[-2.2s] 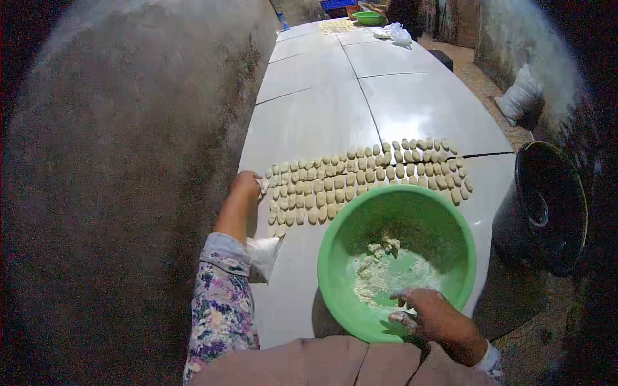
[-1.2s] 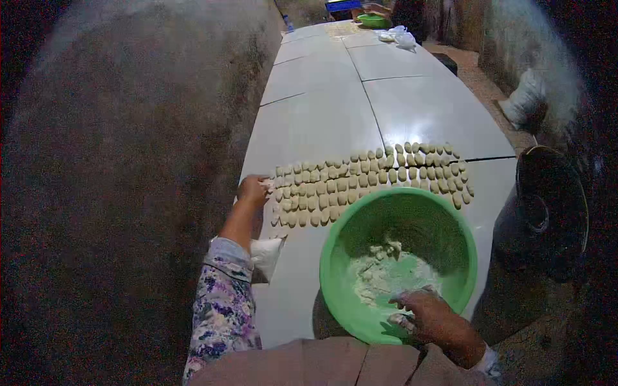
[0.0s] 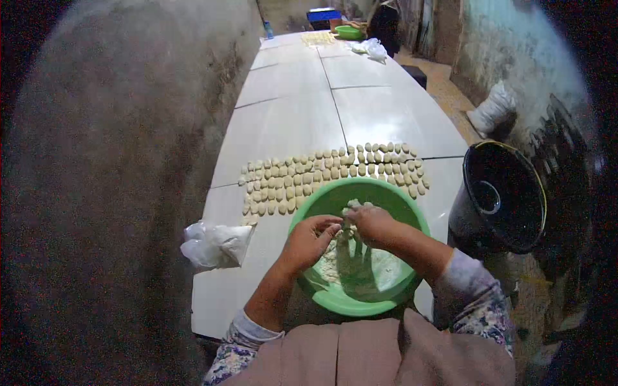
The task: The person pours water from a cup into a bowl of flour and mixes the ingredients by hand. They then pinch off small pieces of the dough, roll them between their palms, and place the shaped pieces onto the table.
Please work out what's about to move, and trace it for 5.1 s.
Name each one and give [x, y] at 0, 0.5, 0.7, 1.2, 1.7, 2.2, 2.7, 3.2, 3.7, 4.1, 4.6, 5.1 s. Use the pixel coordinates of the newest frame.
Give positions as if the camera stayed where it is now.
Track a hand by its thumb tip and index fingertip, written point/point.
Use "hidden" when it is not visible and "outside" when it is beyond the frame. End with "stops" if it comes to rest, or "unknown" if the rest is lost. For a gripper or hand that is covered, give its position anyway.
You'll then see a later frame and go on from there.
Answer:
left hand: [337, 225]/[338, 220] [334, 244]/[329, 236] [340, 256]/[331, 233] [354, 275]/[354, 280] [352, 275]/[355, 279] [333, 265]/[337, 257] [357, 267]/[356, 270] [353, 270]/[354, 279] [351, 277]/[354, 268] [362, 279]/[353, 267] [354, 279]/[359, 267] [347, 277]/[347, 270]
right hand: [358, 228]/[355, 218] [355, 234]/[354, 227] [351, 246]/[351, 242] [353, 268]/[358, 265] [382, 239]/[378, 245] [375, 259]/[368, 252] [365, 278]/[357, 264] [374, 262]/[371, 255] [374, 273]/[364, 263] [367, 265]/[360, 249] [365, 272]/[365, 243] [371, 270]/[370, 245]

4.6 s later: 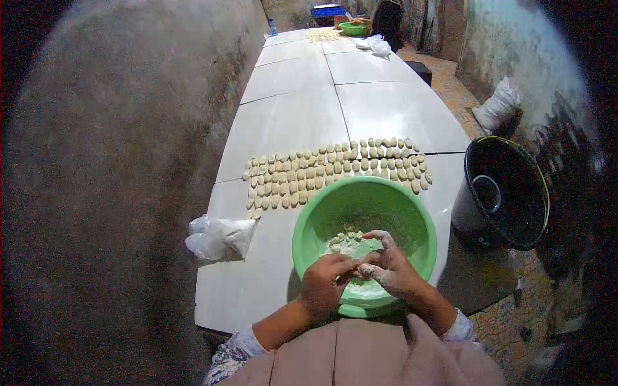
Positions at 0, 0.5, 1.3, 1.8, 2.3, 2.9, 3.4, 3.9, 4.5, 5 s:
green plastic bowl: [364, 246] [364, 246] [351, 264] stops
small dough lump: hidden hidden [359, 294] [347, 255] [333, 271] hidden hidden hidden hidden hidden
left hand: [353, 271]/[358, 259] [347, 269]/[347, 263] [358, 293]/[355, 286] [318, 231]/[355, 227] [312, 237]/[336, 243] [324, 250]/[345, 242] [331, 235]/[363, 216] [323, 229]/[368, 209] [339, 237]/[353, 207] [329, 236]/[346, 210]
right hand: [364, 264]/[365, 236] [371, 263]/[370, 237] [372, 276]/[386, 287] [355, 280]/[335, 256] [371, 278]/[361, 263] [329, 263]/[327, 227] [340, 252]/[335, 208] [341, 267]/[338, 206] [351, 247]/[335, 197] [339, 250]/[325, 208]

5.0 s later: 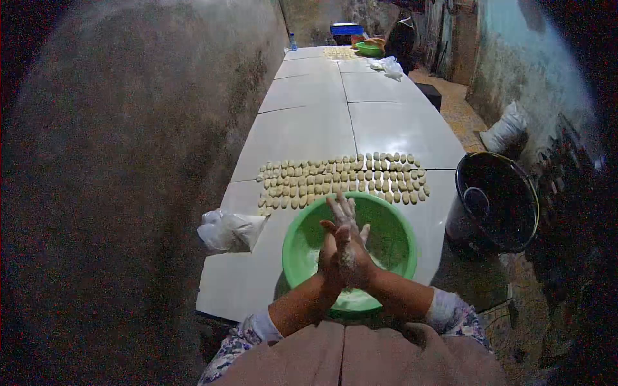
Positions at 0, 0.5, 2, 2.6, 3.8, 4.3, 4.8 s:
small dough lump: hidden hidden [345, 249] [342, 261] [337, 263] [341, 264] [346, 266]
left hand: [332, 222]/[348, 204] [321, 221]/[350, 205] [334, 229]/[360, 228] [315, 224]/[362, 221] [314, 226]/[358, 229] [329, 225]/[364, 228] [346, 240]/[351, 230]
right hand: [340, 227]/[331, 198] [319, 231]/[331, 196] [364, 253]/[353, 234] [345, 262]/[349, 256] [348, 272]/[337, 265] [346, 270]/[346, 258] [359, 236]/[368, 211]

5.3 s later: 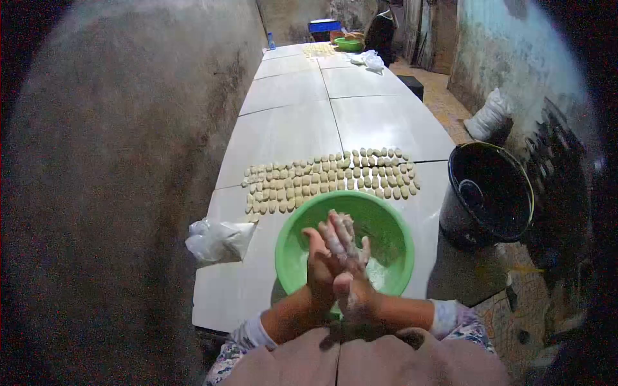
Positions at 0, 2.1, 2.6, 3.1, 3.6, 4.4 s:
small dough lump: hidden hidden [344, 259] [342, 226] [336, 219] [343, 222]
left hand: [302, 237]/[332, 210] [317, 231]/[354, 217] [319, 226]/[359, 216] [327, 209]/[351, 205] [325, 210]/[343, 220] [338, 218]/[342, 232]
right hand: [342, 277]/[327, 222] [330, 243]/[336, 204] [381, 209]/[373, 196] [350, 226]/[348, 222] [343, 216]/[332, 214] [346, 224]/[344, 220]

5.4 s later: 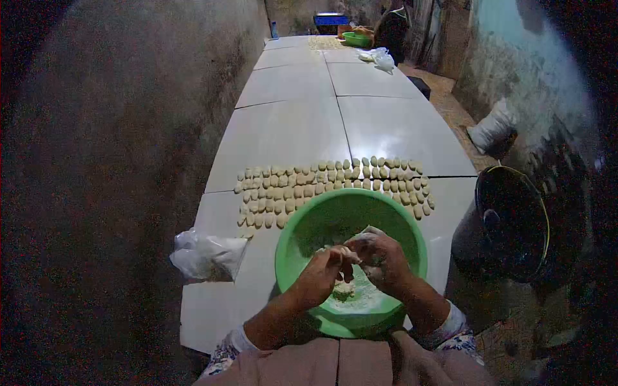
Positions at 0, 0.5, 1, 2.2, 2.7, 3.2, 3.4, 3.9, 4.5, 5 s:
green plastic bowl: [351, 262] [351, 262] [351, 262] [351, 262] [351, 262] [348, 262] [342, 264] [349, 270] [350, 276] [352, 278]
small dough lump: [347, 253] [345, 255] [348, 256] [351, 260] [350, 258] [348, 283] [351, 291] [354, 297] [354, 313] [344, 313]
left hand: [342, 249]/[352, 260] [345, 252]/[350, 262] [346, 253]/[349, 273] [352, 268]/[356, 275] [347, 253]/[346, 272] [347, 277]/[347, 291] [349, 289]/[348, 301] [358, 295]/[353, 305] [358, 310]/[352, 317] [349, 317]/[345, 318]
right hand: [360, 258]/[353, 244] [352, 264]/[347, 247] [359, 255]/[351, 247] [355, 256]/[352, 267] [360, 245]/[357, 268] [352, 284]/[354, 283] [360, 291]/[358, 289] [369, 319]/[371, 312] [372, 318]/[375, 310] [364, 314]/[358, 306]

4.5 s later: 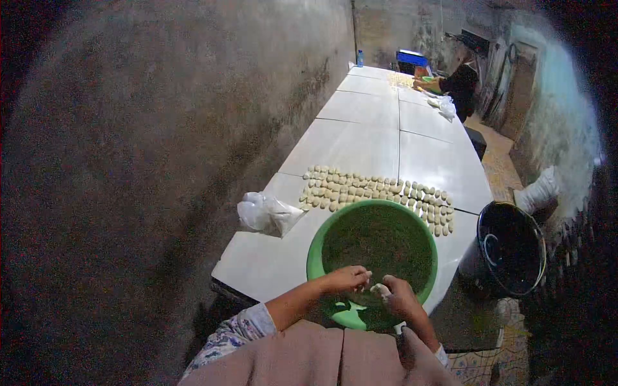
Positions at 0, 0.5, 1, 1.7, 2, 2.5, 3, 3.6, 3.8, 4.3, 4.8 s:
green plastic bowl: [372, 266] [364, 267] [364, 262] [360, 254] [365, 260] stops
small dough lump: [368, 275] [361, 271] [356, 261] [353, 250] [359, 242] [368, 231] [370, 237] [370, 235] [372, 231] [370, 229] [365, 229]
left hand: [372, 271]/[365, 281] [364, 271]/[360, 278] [357, 256]/[359, 271] [353, 243]/[355, 254] [356, 239]/[358, 249] [368, 224]/[366, 226] [364, 247]/[367, 240] [370, 230]/[368, 238] [372, 227]/[372, 239] [371, 225]/[368, 234] [368, 226]/[364, 235]
right hand: [379, 287]/[384, 284] [374, 285]/[372, 278] [367, 285]/[366, 275] [356, 281]/[353, 273] [364, 283]/[360, 283] [375, 234]/[375, 228] [371, 235]/[374, 232] [369, 233]/[372, 231] [372, 229]/[374, 229] [371, 228]/[376, 230] [371, 225]/[375, 224]

